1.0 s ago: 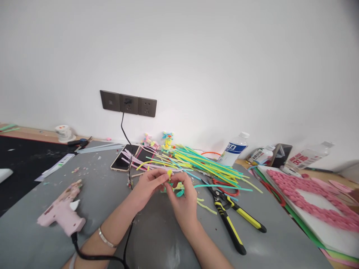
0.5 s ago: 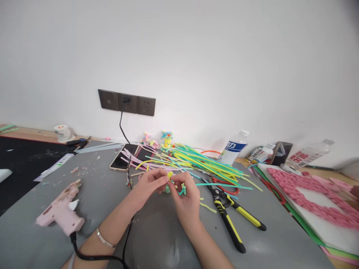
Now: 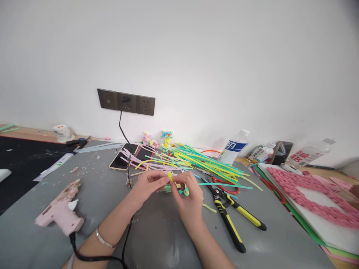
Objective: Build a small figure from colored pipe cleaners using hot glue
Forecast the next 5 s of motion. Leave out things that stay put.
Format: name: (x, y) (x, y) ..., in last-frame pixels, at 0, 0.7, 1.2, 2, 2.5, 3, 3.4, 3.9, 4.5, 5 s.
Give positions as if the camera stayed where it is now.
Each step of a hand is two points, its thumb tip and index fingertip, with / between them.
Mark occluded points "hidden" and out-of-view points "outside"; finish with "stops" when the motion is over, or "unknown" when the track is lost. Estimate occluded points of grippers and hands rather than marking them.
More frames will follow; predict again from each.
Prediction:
pink hot glue gun: (61, 211) (61, 211) (61, 211) (61, 211) (61, 211) (61, 211) (55, 204) (187, 154) (205, 188) (204, 188)
yellow pipe cleaner with coiled end: (170, 176) (171, 181) (172, 182) (172, 182) (168, 174) (166, 171) (166, 170) (165, 169) (168, 175) (168, 175)
left hand: (172, 178)/(170, 186) (169, 179)/(167, 180) (170, 178)/(167, 182) (169, 179)/(167, 183) (167, 171)/(163, 175) (164, 170)/(161, 173) (164, 169)/(162, 172) (163, 168)/(161, 171) (163, 173)/(164, 177) (162, 173)/(164, 178)
right hand: (173, 180)/(172, 182) (177, 181)/(174, 184) (178, 182)/(174, 184) (178, 182)/(175, 184) (185, 180)/(185, 176) (46, 256)/(72, 199) (62, 222)/(75, 187) (190, 172)/(178, 176) (209, 191)/(191, 198) (208, 192)/(193, 202)

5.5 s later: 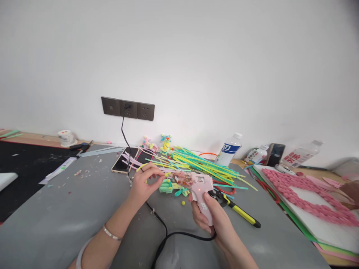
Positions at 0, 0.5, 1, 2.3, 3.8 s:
right hand: (203, 191)/(191, 203) (201, 193)/(190, 203) (200, 198)/(202, 217) (203, 191)/(202, 214) (207, 192)/(208, 218)

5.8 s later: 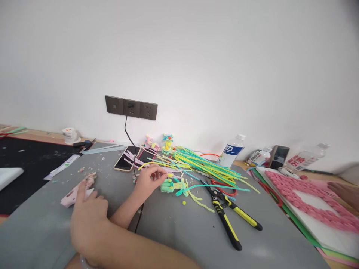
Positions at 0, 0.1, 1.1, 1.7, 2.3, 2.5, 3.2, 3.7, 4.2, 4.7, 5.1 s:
small yellow ball: (184, 203) (184, 203) (185, 203) (186, 202) (181, 190) (179, 185) (171, 168) hidden hidden hidden hidden
right hand: (80, 211)/(83, 182) (80, 210)/(83, 185) (190, 204)/(186, 206) (191, 199)/(188, 202) (171, 162)/(173, 166) (173, 164)/(176, 169) (172, 166)/(175, 171) stops

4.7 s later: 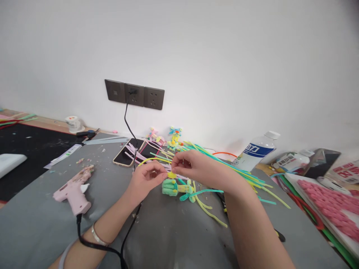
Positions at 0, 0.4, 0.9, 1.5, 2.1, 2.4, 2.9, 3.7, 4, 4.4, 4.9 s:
yellow pipe cleaner with coiled end: (172, 176) (171, 175) (172, 177) (163, 165) (169, 172) (170, 174) (171, 176) (173, 176) (173, 177) (174, 175) (172, 178)
left hand: (167, 173)/(166, 176) (166, 173)/(166, 176) (167, 174)/(166, 177) (158, 164)/(156, 168) (163, 170)/(163, 174) (163, 174)/(164, 179) (163, 176)/(164, 180) (165, 175)/(165, 180) (165, 175)/(165, 180) (163, 171)/(167, 175) (171, 180)/(169, 173)
right hand: (173, 169)/(178, 176) (174, 168)/(178, 174) (172, 171)/(176, 176) (170, 163)/(173, 168) (177, 169)/(177, 174) (177, 172)/(174, 178) (175, 176)/(174, 178) (175, 177)/(176, 177) (175, 177)/(176, 178) (179, 177)/(179, 179) (179, 182)/(174, 184)

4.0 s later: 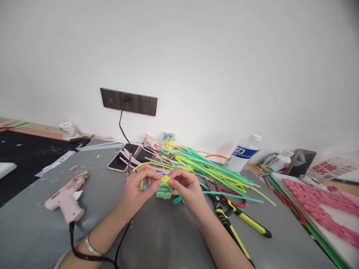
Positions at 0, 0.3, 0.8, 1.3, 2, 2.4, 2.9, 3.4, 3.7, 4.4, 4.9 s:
left hand: (159, 179)/(159, 183) (156, 175)/(160, 179) (163, 182)/(162, 177) (165, 184)/(166, 181) (163, 185)/(165, 181) (164, 184)/(164, 180) (164, 181)/(161, 176) (163, 179)/(159, 172) (160, 180)/(158, 173) (161, 180)/(159, 174) (162, 179)/(160, 175)
right hand: (167, 180)/(169, 181) (171, 179)/(171, 181) (171, 184)/(166, 186) (171, 186)/(165, 188) (170, 188)/(164, 190) (170, 186)/(165, 190) (169, 184)/(166, 187) (173, 178)/(171, 180) (169, 180)/(168, 183) stops

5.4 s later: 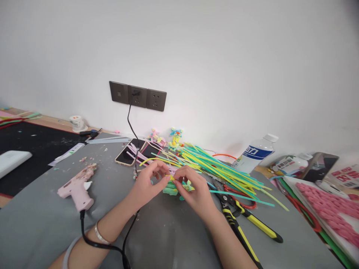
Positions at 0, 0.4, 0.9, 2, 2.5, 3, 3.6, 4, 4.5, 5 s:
left hand: (169, 176)/(169, 174) (171, 176)/(173, 174) (164, 165)/(164, 169) (171, 177)/(170, 179) (170, 178)/(170, 179) (171, 179)/(170, 182) (169, 178)/(172, 178) (171, 182)/(176, 180) (173, 180)/(168, 180) (173, 180)/(166, 177)
right hand: (176, 179)/(175, 182) (176, 179)/(176, 181) (177, 174)/(178, 177) (174, 177)/(177, 180) (175, 176)/(178, 180) (177, 176)/(178, 177) (173, 180)/(179, 181) (174, 184)/(176, 179) (173, 184)/(170, 183) (171, 188)/(170, 176)

